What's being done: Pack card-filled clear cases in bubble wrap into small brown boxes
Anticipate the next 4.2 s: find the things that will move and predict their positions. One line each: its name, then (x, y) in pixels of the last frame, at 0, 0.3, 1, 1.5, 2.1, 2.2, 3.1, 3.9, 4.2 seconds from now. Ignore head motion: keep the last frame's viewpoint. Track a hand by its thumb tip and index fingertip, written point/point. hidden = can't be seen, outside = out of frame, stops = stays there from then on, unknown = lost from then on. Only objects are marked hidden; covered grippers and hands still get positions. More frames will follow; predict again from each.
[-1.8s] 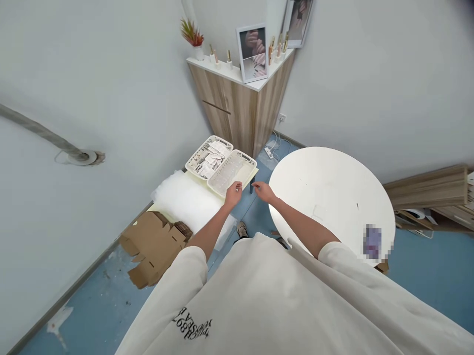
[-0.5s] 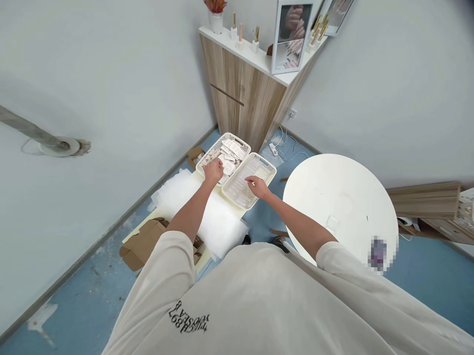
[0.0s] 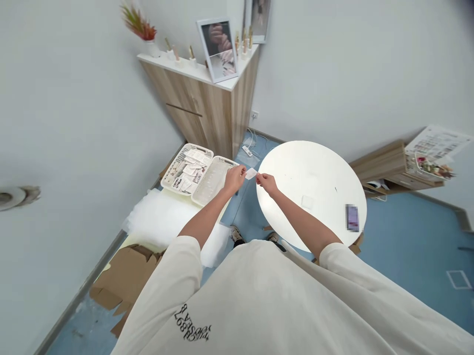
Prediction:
small white card with dark pattern: (251, 174) (290, 192) (315, 213) (308, 212) (308, 213) (308, 213) (308, 207) stops
left hand: (245, 174)/(247, 172) (288, 195)/(289, 198) (304, 216)/(304, 210) (306, 217)/(303, 210) (305, 205)/(303, 198) (306, 205)/(304, 198) (304, 209)/(303, 201) (299, 222)/(305, 216) (297, 225)/(304, 218)
right hand: (257, 174)/(256, 180) (293, 190)/(293, 195) (322, 216)/(320, 217) (314, 217)/(312, 216) (317, 208)/(314, 202) (317, 208)/(314, 202) (323, 206)/(315, 204) (311, 225)/(308, 213) (310, 226)/(307, 213)

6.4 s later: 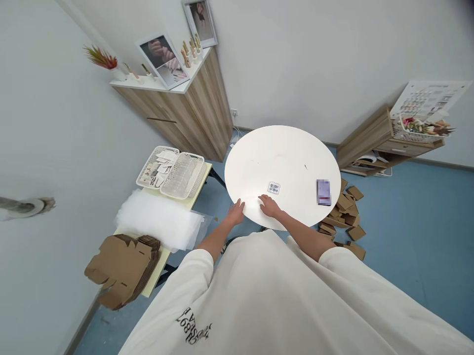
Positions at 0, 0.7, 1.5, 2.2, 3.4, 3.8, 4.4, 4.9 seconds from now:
bubble wrap sheet: hidden (174, 219) (169, 227) (172, 227) (277, 192) (274, 188) (287, 187) (286, 185)
left hand: (242, 213)/(244, 203) (190, 239)/(193, 228) (173, 240)/(174, 226) (187, 249)/(194, 232) (264, 215)/(269, 208) (263, 210)/(267, 203) (267, 191)/(274, 183) (262, 191)/(265, 183)
right hand: (262, 205)/(259, 197) (207, 231)/(206, 224) (188, 237)/(188, 231) (192, 214)/(192, 212) (291, 205)/(297, 199) (283, 208)/(280, 201) (286, 208)/(287, 200) (276, 204)/(276, 200)

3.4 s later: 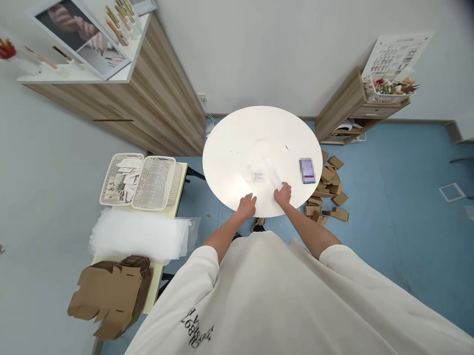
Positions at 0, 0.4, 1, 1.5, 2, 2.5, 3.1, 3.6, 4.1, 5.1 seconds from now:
clear plastic hinged case: (258, 177) (258, 177) (256, 176) (250, 176) (256, 171) (262, 179) (262, 179) (260, 179) (265, 180) (258, 187)
bubble wrap sheet: (262, 180) (258, 177) (271, 173) (269, 170) (265, 170) (263, 174) (263, 175) (261, 173) (264, 174) (259, 181)
left hand: (253, 207)/(256, 198) (251, 201)/(254, 193) (252, 180)/(257, 171) (246, 182)/(248, 173) (257, 177)/(254, 165) (258, 185)/(263, 175) (257, 180)/(260, 172) (254, 177)/(257, 172) (257, 185)/(264, 177) (256, 189)/(257, 187)
right hand: (278, 190)/(282, 183) (270, 194)/(267, 188) (273, 194)/(273, 185) (263, 192)/(262, 188) (254, 194)/(252, 185) (266, 203)/(265, 195) (267, 196)/(265, 196) (269, 178)/(268, 179) (271, 176)/(269, 177) (261, 189)/(259, 187)

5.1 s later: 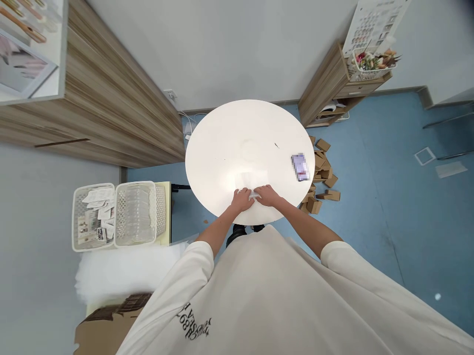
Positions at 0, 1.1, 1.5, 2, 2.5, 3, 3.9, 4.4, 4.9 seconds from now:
clear plastic hinged case: (253, 194) (256, 185) (256, 186) (249, 185) (241, 187) (245, 183) (249, 182) (249, 182) (256, 180)
bubble wrap sheet: (253, 188) (256, 184) (256, 185) (249, 184) (242, 187) (246, 183) (249, 182) (249, 183) (256, 180)
left hand: (252, 198)/(252, 194) (251, 192)/(252, 180) (251, 192)/(255, 181) (249, 191)/(249, 176) (238, 190)/(233, 189) (246, 192)/(243, 187) (247, 191)/(249, 184) unknown
right hand: (257, 197)/(254, 194) (265, 187)/(271, 184) (266, 186)/(266, 184) (253, 190)/(252, 185) (251, 190)/(249, 182) (250, 190)/(249, 182) (255, 192)/(249, 188) (249, 192)/(249, 188) (252, 188)/(257, 186)

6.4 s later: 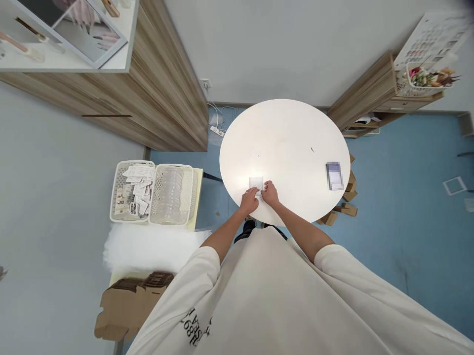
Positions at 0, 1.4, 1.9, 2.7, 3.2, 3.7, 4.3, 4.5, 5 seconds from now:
clear plastic hinged case: (256, 183) (245, 174) stops
bubble wrap sheet: (256, 183) (245, 174) stops
flat brown cardboard box blank: (127, 310) (127, 310) (127, 310) (127, 310) (142, 304) (141, 305) (129, 316) (122, 321) (119, 306)
left hand: (254, 199)/(261, 191) (242, 195)/(246, 184) (248, 214)/(249, 200) (208, 278)/(204, 264) (164, 324)/(158, 318) (154, 332)/(160, 322) outside/(144, 347) outside outside
right hand: (264, 192)/(264, 185) (252, 193)/(249, 182) (263, 206)/(258, 197) (219, 260)/(214, 251) (176, 309)/(169, 301) (166, 316)/(160, 308) (146, 332)/(141, 330) (135, 337)/(133, 334) (141, 326)/(125, 321)

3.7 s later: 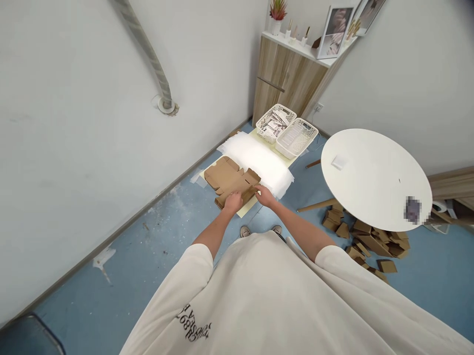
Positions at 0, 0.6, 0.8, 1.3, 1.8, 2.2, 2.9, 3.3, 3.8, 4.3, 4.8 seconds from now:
flat brown cardboard box blank: (232, 181) (232, 177) (231, 175) (257, 158) (337, 161) (377, 181) (372, 176) (363, 179) stops
left hand: (239, 198)/(240, 198) (239, 197)/(240, 195) (239, 194)/(239, 193) (265, 182)/(265, 170) (343, 181)/(345, 171) (378, 195)/(379, 187) (366, 185)/(366, 182) (352, 187)/(355, 184) (361, 186)/(361, 184) (360, 185)/(360, 185) (361, 185)/(367, 181)
right hand: (257, 193)/(253, 187) (249, 187)/(243, 186) (248, 182)/(243, 182) (276, 169)/(268, 162) (354, 180)/(350, 168) (387, 202)/(387, 190) (379, 194)/(375, 188) (367, 196)/(365, 192) (369, 191)/(367, 192) (385, 178)/(383, 181) (381, 178)/(377, 181)

